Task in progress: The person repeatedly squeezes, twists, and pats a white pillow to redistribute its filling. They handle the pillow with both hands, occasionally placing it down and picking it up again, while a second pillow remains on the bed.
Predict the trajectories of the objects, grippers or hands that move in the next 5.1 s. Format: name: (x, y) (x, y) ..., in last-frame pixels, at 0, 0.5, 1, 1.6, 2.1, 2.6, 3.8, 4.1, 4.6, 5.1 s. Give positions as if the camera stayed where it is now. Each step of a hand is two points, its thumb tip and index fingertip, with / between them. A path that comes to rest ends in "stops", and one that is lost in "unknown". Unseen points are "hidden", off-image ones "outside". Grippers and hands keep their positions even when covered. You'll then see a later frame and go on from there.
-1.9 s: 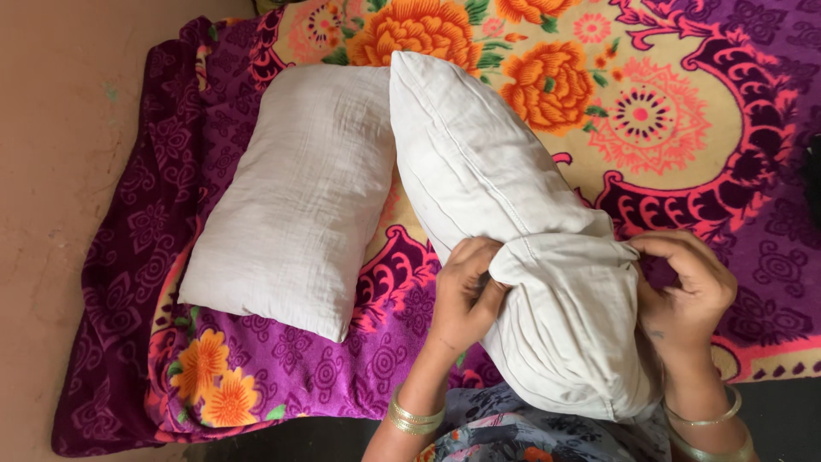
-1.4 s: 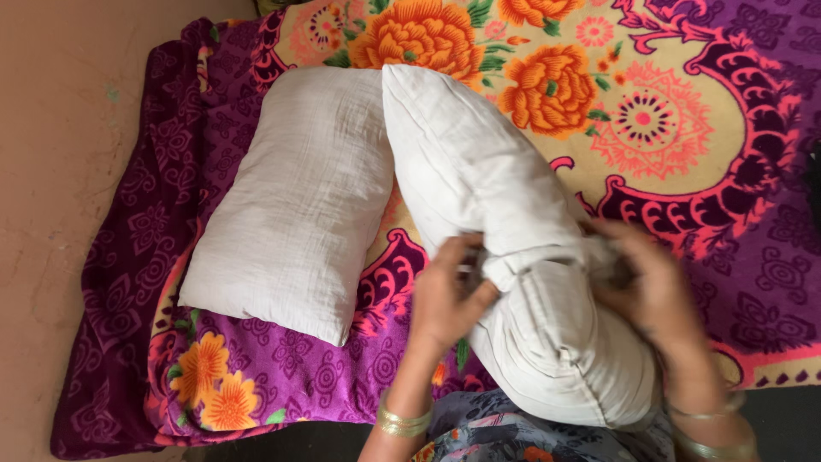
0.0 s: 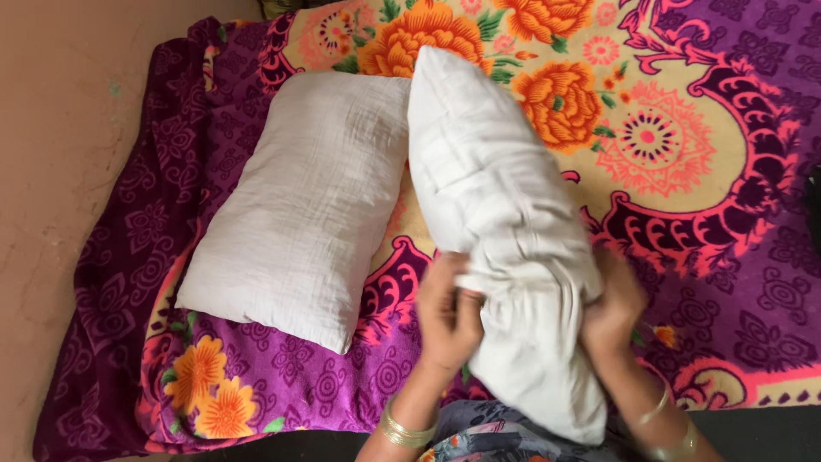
white pillow: (511, 237) (516, 237) (516, 237) (525, 233) (542, 236) (517, 240) (553, 232) (520, 242) (538, 234) (540, 242)
left hand: (472, 282)/(469, 270) (464, 285)/(474, 256) (486, 304)/(500, 276) (484, 298)/(482, 293) (502, 318)/(501, 303) (522, 297)/(518, 293) (532, 324)/(522, 323) (545, 304)/(542, 262) (500, 283)/(497, 276) (497, 304)/(491, 293)
right hand: (578, 269)/(592, 249) (617, 263)/(624, 232) (579, 276)/(591, 258) (639, 270)/(647, 225) (650, 259)/(662, 230) (582, 288)/(596, 271) (622, 261)/(642, 231) (565, 308)/(567, 275) (659, 270)/(664, 231) (680, 267)/(679, 244)

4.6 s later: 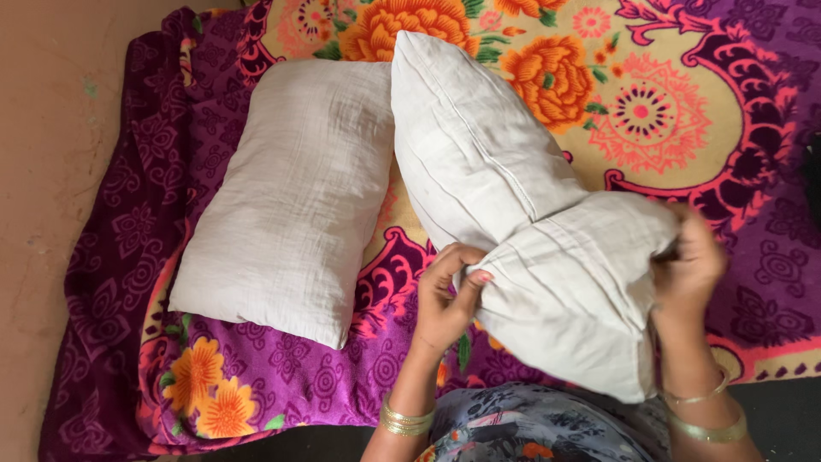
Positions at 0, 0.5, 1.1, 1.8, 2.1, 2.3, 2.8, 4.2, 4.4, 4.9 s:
white pillow: (529, 218) (530, 227) (510, 224) (507, 225) (523, 220) (508, 225) (512, 221) (507, 222) (511, 227) (507, 232)
left hand: (490, 272)/(487, 265) (487, 294)/(482, 283) (504, 281)/(502, 264) (509, 294)/(514, 279) (523, 298)/(517, 263) (531, 291)/(529, 264) (539, 281)/(537, 244) (506, 275)/(509, 258) (488, 260)/(485, 249) (493, 283)/(495, 276)
right hand: (654, 250)/(659, 210) (676, 246)/(675, 223) (585, 303)/(580, 243) (571, 270)/(590, 246) (605, 236)/(628, 225) (567, 272)/(586, 259) (576, 276)/(578, 246) (582, 253)/(590, 236) (606, 251)/(618, 222) (598, 247)/(613, 227)

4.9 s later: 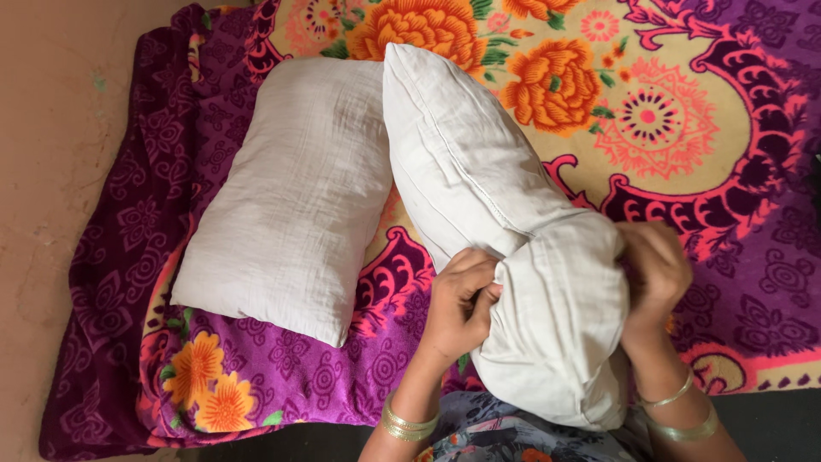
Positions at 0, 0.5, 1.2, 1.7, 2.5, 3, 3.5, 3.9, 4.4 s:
white pillow: (511, 234) (510, 229) (515, 237) (483, 219) (494, 224) (496, 217) (478, 220) (470, 217) (480, 212)
left hand: (495, 285)/(498, 279) (514, 292)/(515, 271) (503, 280)/(476, 225) (393, 212)/(381, 199) (450, 256)/(452, 243) (474, 268)/(475, 239) (484, 287)/(466, 249) (411, 227)/(419, 211) (469, 244)/(458, 210)
right hand: (603, 251)/(619, 232) (570, 261)/(580, 245) (585, 249)/(576, 195) (545, 268)/(530, 242) (574, 243)/(586, 211) (552, 243)/(552, 222) (516, 303)/(514, 262) (548, 307)/(526, 278) (495, 236)/(495, 203)

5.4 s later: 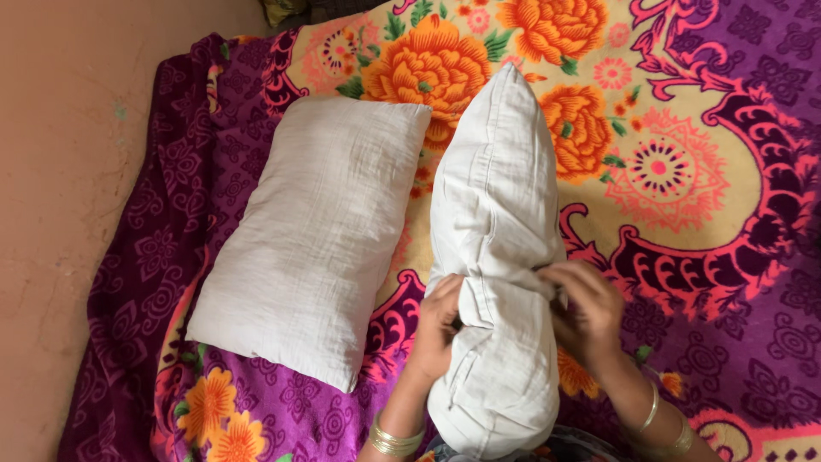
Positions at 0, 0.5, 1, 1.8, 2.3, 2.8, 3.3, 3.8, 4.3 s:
left hand: (489, 329)/(483, 295) (502, 315)/(494, 287) (486, 308)/(483, 300) (500, 310)/(488, 273) (497, 314)/(493, 284) (477, 309)/(471, 292) (465, 304)/(461, 292) (450, 303)/(449, 287) (438, 287)/(427, 283)
right hand: (546, 294)/(548, 271) (549, 289)/(558, 269) (549, 291)/(556, 265) (527, 312)/(529, 289) (548, 298)/(549, 277) (570, 301)/(566, 276) (592, 279)/(594, 257) (608, 257)/(621, 257) (595, 266)/(610, 252)

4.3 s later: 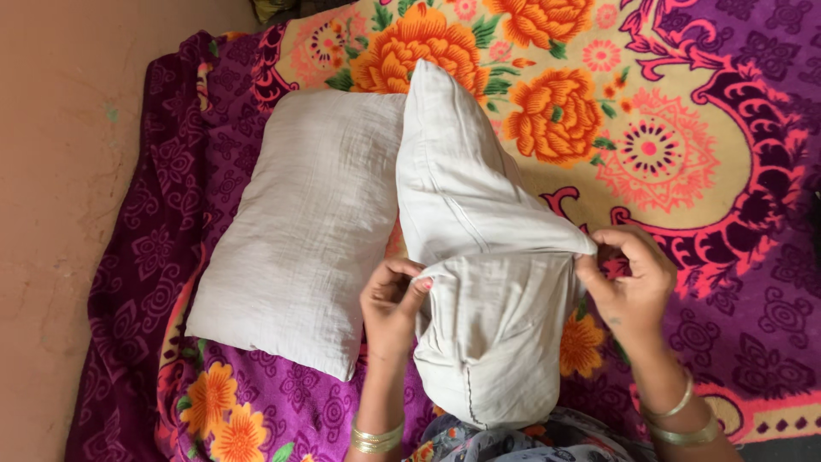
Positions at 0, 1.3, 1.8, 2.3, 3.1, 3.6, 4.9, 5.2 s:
white pillow: (482, 246) (472, 250) (474, 245) (476, 249) (479, 267) (483, 261) (467, 261) (477, 259)
left hand: (431, 279)/(419, 274) (466, 287)/(441, 263) (438, 287)/(421, 269) (457, 297)/(455, 283) (426, 310)/(410, 290) (505, 342)/(477, 283) (453, 300)/(442, 278) (420, 301)/(399, 289)
right hand: (584, 251)/(598, 237) (540, 270)/(544, 260) (564, 249)/(572, 236) (523, 288)/(530, 260) (574, 286)/(589, 264) (531, 319)/(532, 286) (540, 317)/(542, 291) (578, 296)/(582, 273)

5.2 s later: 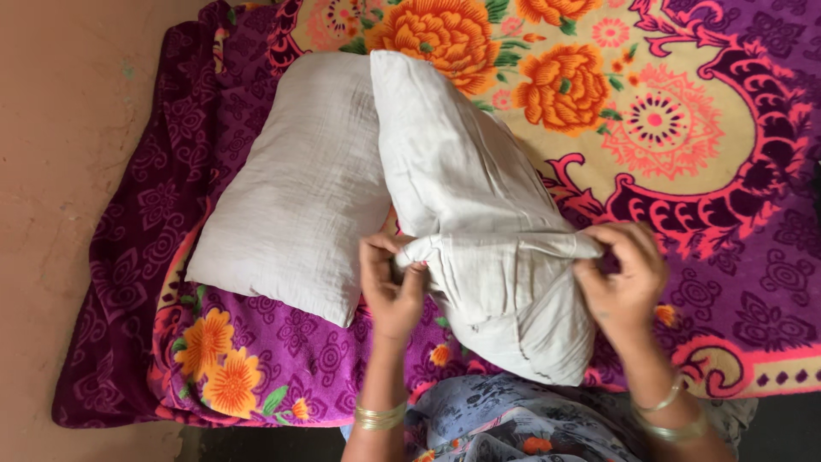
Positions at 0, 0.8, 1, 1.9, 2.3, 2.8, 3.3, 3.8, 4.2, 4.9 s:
left hand: (427, 260)/(408, 245) (471, 250)/(463, 230) (407, 222)/(405, 209) (466, 280)/(443, 242) (463, 279)/(453, 247) (450, 269)/(438, 234) (434, 259)/(431, 247) (431, 264)/(430, 246) (450, 277)/(446, 258) (472, 285)/(473, 262)
right hand: (580, 261)/(586, 237) (512, 261)/(512, 231) (545, 258)/(542, 240) (533, 269)/(526, 248) (586, 229)/(591, 217) (597, 219)/(601, 212) (572, 228)/(581, 214) (567, 243)/(571, 225) (598, 223)/(603, 215) (552, 265)/(549, 237)

